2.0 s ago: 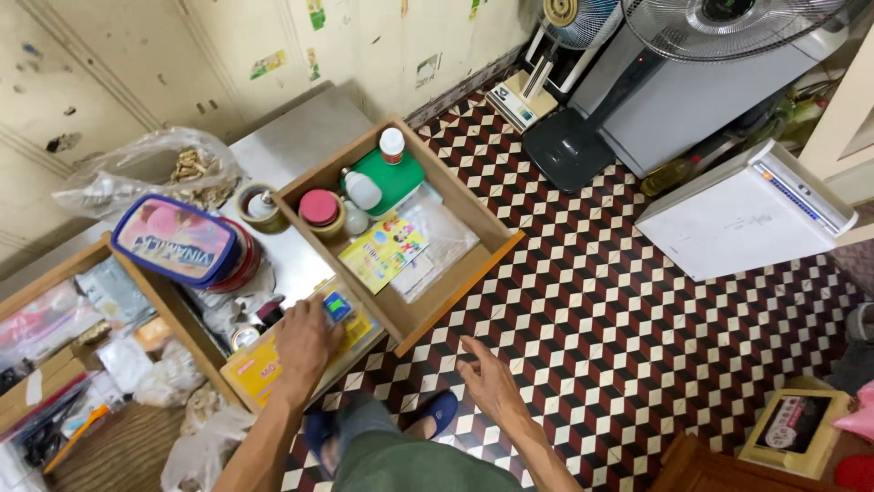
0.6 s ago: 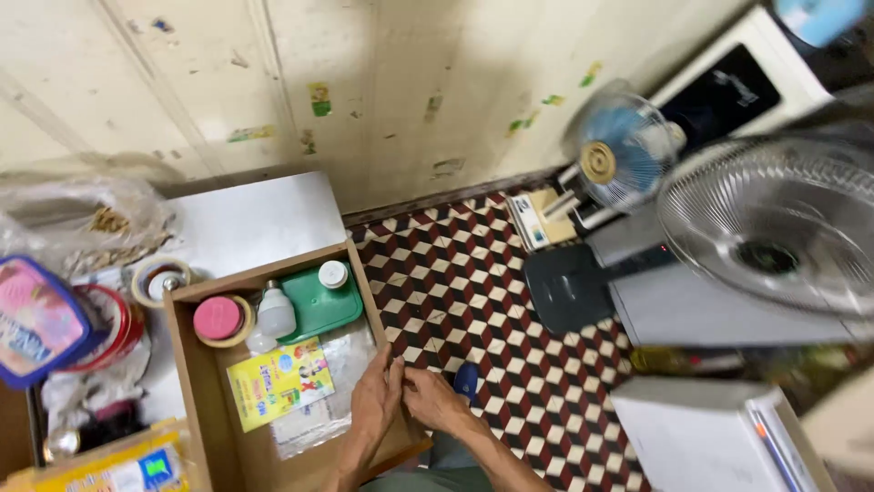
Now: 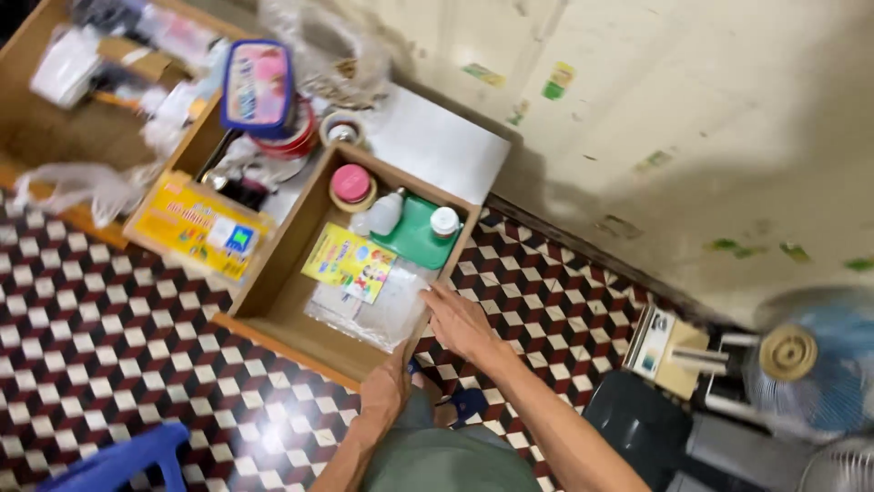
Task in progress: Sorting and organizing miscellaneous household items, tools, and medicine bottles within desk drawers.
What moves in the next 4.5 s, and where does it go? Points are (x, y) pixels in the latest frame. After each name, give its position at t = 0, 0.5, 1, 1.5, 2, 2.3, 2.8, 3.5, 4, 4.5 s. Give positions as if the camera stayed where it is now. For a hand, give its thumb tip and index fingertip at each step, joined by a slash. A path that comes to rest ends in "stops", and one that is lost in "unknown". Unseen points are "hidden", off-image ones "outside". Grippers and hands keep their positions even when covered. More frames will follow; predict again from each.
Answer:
brown pill bottle with wide white cap: (444, 223) (444, 223) (444, 223) (444, 223) (410, 261) (426, 283) (481, 321) (506, 358) (493, 275) (467, 233)
white LED light bulb: (386, 212) (386, 212) (386, 212) (386, 212) (386, 212) (386, 212) (386, 212) (386, 212) (386, 212) (427, 249)
left hand: (410, 374)/(402, 339) (415, 388)/(412, 363) (465, 411)/(427, 389) (519, 451)/(478, 437) (535, 460)/(488, 468) (550, 431)/(502, 436) (554, 410)/(502, 406) (498, 340)/(458, 334) (480, 320)/(438, 315) (438, 270)/(407, 257)
right hand: (437, 315)/(422, 295) (456, 328)/(441, 314) (464, 361)/(441, 329) (500, 388)/(472, 357) (423, 274)/(398, 253) (439, 285)/(413, 269) (485, 323)/(461, 304) (506, 356)/(471, 333) (485, 281)/(467, 263) (438, 231)/(426, 218)

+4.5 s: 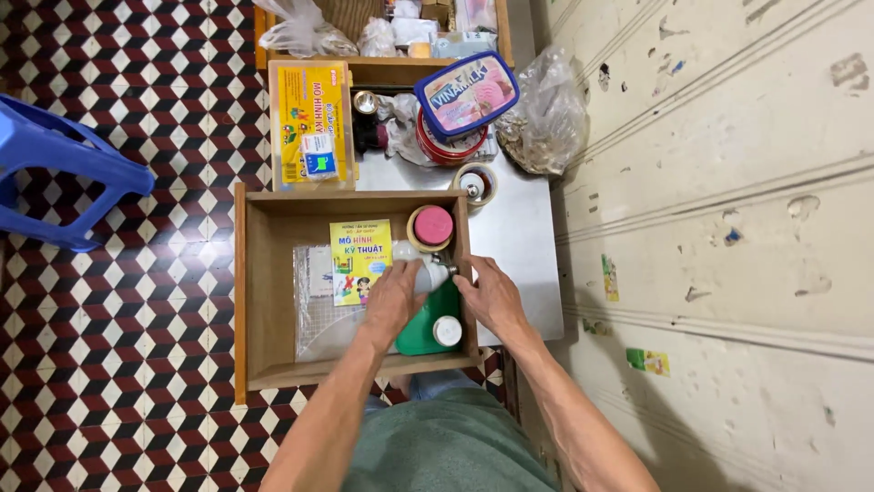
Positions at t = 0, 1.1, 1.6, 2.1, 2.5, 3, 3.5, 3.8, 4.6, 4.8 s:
small blue and white box: (318, 156) (318, 156) (318, 156) (318, 156) (318, 156) (318, 156) (351, 104) (340, 101) (369, 199) (373, 209)
white LED light bulb: (432, 276) (432, 262) (427, 239) (427, 239) (408, 214) (464, 187) stops
yellow booklet: (361, 261) (361, 261) (361, 261) (361, 261) (361, 261) (382, 229) (399, 177) stops
left hand: (424, 298)/(421, 261) (441, 304)/(416, 264) (351, 301)/(325, 281) (322, 276)/(314, 255) (319, 234)/(310, 205) (311, 167)/(310, 141) (358, 116)/(346, 95) (348, 114)/(339, 91) (317, 163)/(345, 117) (311, 124)/(326, 95)
right hand: (454, 277)/(464, 259) (489, 216)/(492, 207) (468, 210)/(469, 201) (460, 210)/(462, 200) (411, 198)/(411, 190) (353, 206)/(363, 195) (341, 248)/(348, 246) (338, 221)/(348, 216) (370, 204)/(390, 212) (374, 214)/(393, 223)

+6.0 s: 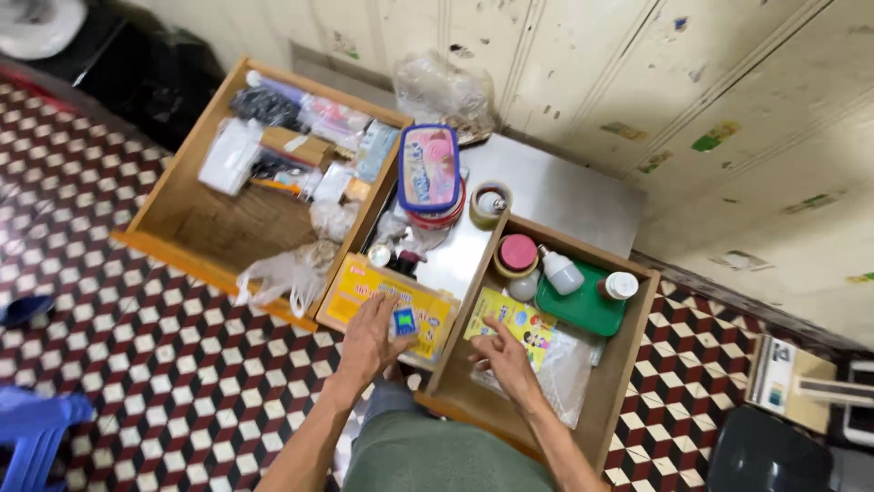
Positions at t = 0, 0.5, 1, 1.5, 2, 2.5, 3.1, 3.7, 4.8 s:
blue plastic ice cream tub: (429, 175) (432, 174) (435, 163) (420, 175) (424, 185) (445, 193) (448, 188) (447, 191) (554, 404)
blue Vinamilk tub lid: (429, 167) (433, 166) (437, 155) (422, 168) (426, 178) (447, 189) (451, 185) (451, 188) (554, 402)
left hand: (416, 342)/(398, 294) (439, 193)/(389, 168) (469, 190)/(420, 147) (437, 214)/(411, 155) (446, 224)/(409, 167) (418, 196)/(414, 197) (431, 202)/(432, 208) (418, 187)/(415, 192) (550, 368)/(541, 363)
right hand: (476, 341)/(487, 320) (461, 327)/(471, 313) (464, 338)/(471, 329) (461, 342)/(466, 330) (459, 344)/(463, 332) (464, 326)/(465, 318) (437, 304)/(438, 299) (439, 319)/(443, 315) (589, 410)/(597, 407)

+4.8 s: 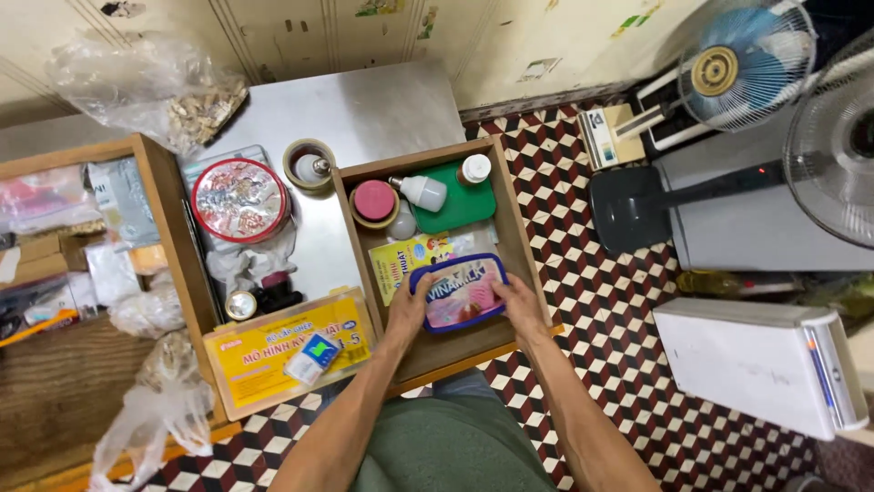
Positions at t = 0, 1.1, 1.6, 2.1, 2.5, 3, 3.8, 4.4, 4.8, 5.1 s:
blue plastic ice cream tub: (460, 297) (492, 303) (477, 299) (466, 297) (475, 293) (483, 289) (479, 299) (513, 292) (572, 305) (658, 273)
blue Vinamilk tub lid: (460, 292) (488, 300) (507, 280) (527, 260) (459, 228) (429, 238) (440, 249) stops
small dark jar with pale lid: hidden hidden (457, 295) (454, 295) hidden hidden hidden (485, 270) stops
left hand: (436, 275)/(430, 272) (446, 283)/(439, 283) (438, 290)/(425, 287) (435, 310)/(412, 294) (478, 328)/(443, 290) (479, 322)/(462, 260) (472, 272)/(455, 280) (441, 269)/(436, 277) (540, 304)/(534, 288) (614, 277)/(617, 261)
right hand: (487, 280)/(492, 270) (460, 291)/(459, 287) (506, 322)/(487, 317) (549, 245)/(549, 235) (492, 215)/(493, 207) (482, 241)/(477, 222) (508, 272)/(505, 265) (540, 265)/(541, 268) (643, 304)/(607, 268) (726, 283)/(705, 262)

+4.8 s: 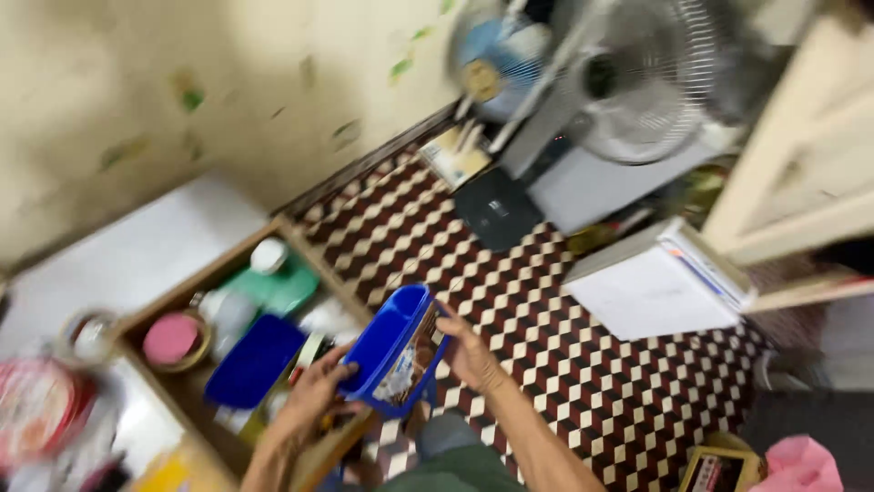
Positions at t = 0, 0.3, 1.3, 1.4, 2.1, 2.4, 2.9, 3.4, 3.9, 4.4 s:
blue plastic ice cream tub: (396, 350) (466, 284) (558, 177) (558, 178) (547, 179) (537, 176) (472, 205) (381, 216) (393, 285) (399, 310)
large standing fan with metal grille: (604, 75) (604, 75) (573, 76) (573, 79) (586, 86) (600, 102) stops
left hand: (359, 364)/(365, 346) (426, 306)/(430, 288) (531, 190)/(522, 178) (531, 190)/(522, 178) (523, 191)/(513, 181) (516, 193)/(510, 179) (462, 239)/(449, 236) (423, 323)/(398, 325) (410, 338)/(392, 338) (408, 324)/(386, 331)
right hand: (444, 325)/(428, 297) (522, 270)/(506, 256) (648, 120)/(654, 102) (649, 120)/(655, 102) (657, 126)/(665, 108) (581, 163)/(574, 164) (507, 210)/(485, 214) (403, 249)/(397, 182) (418, 304)/(389, 255) (420, 263)/(409, 292)

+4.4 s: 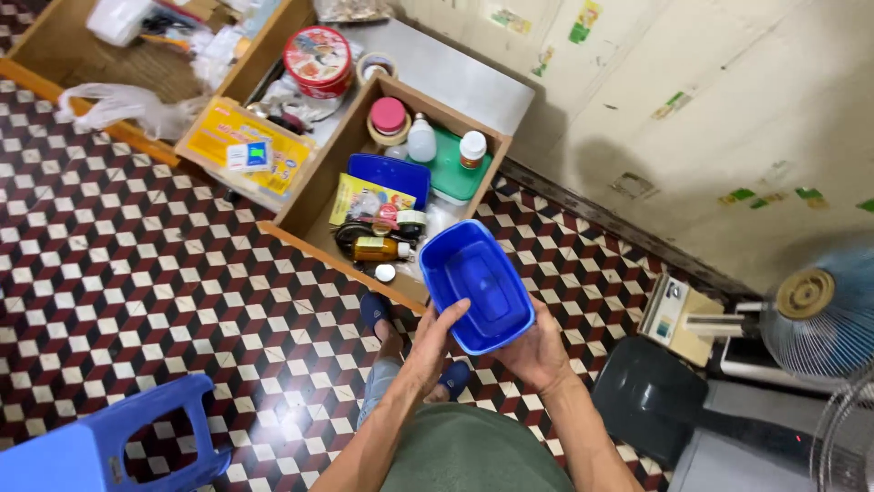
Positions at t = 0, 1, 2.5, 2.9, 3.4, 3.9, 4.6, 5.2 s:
blue plastic ice cream tub: (475, 286) (289, 244) (285, 240) (293, 247) stops
amber medicine bottle with yellow label: (380, 249) (382, 263) (262, 242) (284, 255) stops
small dark jar with pale lid: (411, 223) (411, 223) (411, 223) (401, 228) (414, 225) (286, 218) stops
left hand: (465, 295)/(451, 284) (265, 233)/(265, 242) (273, 232)/(254, 249) (294, 246)/(267, 247) (302, 245)/(271, 245) (300, 246)/(267, 241) (296, 245)/(267, 242) (292, 250)/(265, 252)
right hand: (530, 286)/(495, 290) (407, 281)/(406, 262) (281, 257)/(271, 237) (403, 240)/(400, 206) (400, 234)/(425, 226) (285, 233)/(289, 199) (264, 177)/(263, 160) (262, 170)/(235, 147)

